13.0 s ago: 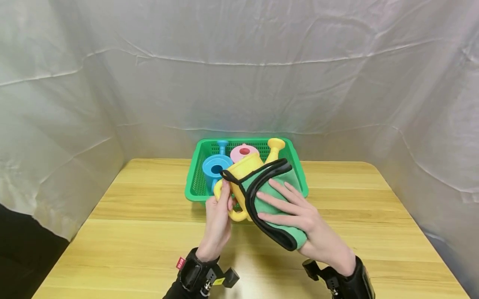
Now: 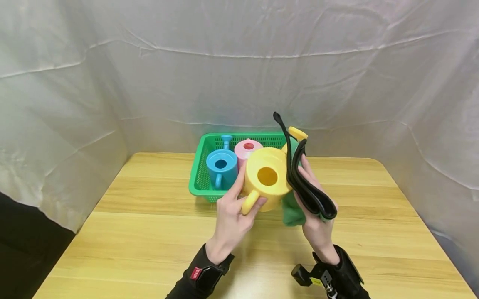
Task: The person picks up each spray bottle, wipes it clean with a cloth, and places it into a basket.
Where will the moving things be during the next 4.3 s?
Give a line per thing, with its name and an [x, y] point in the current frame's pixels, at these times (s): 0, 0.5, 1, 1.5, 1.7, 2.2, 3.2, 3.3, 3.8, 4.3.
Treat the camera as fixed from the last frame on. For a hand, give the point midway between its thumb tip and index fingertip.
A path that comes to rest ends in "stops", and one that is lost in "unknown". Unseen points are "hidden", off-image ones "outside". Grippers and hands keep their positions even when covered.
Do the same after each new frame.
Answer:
yellow watering can: hidden [269, 180] [269, 180] [270, 176] [271, 176] [266, 178] [255, 175] [253, 174] [249, 172] [263, 181]
green cloth with black trim: hidden [308, 188] [308, 184] [312, 185] [312, 186] [307, 190] [304, 195] [308, 194] [332, 191] [302, 175]

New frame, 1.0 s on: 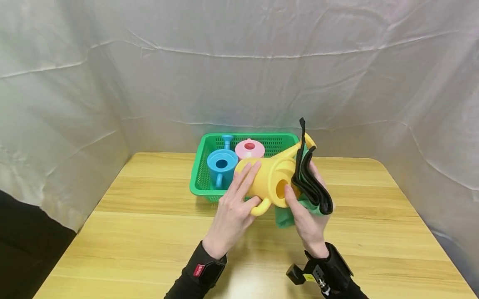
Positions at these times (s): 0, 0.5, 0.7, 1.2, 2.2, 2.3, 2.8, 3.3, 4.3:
yellow watering can: [269, 180] [271, 176] [271, 176] [266, 178] [256, 175] [254, 174] [250, 172] [264, 181] [252, 171]
green cloth with black trim: [308, 184] [313, 185] [313, 185] [308, 190] [305, 195] [309, 194] [333, 191] [303, 175] [274, 190]
left hand: [261, 202] [263, 201] [267, 203] [272, 212] [259, 205] [258, 205] [254, 205] [262, 211] [270, 211]
right hand: [300, 175] [306, 177] [307, 177] [300, 180] [307, 187] [313, 187] [344, 186] [302, 172] [264, 200]

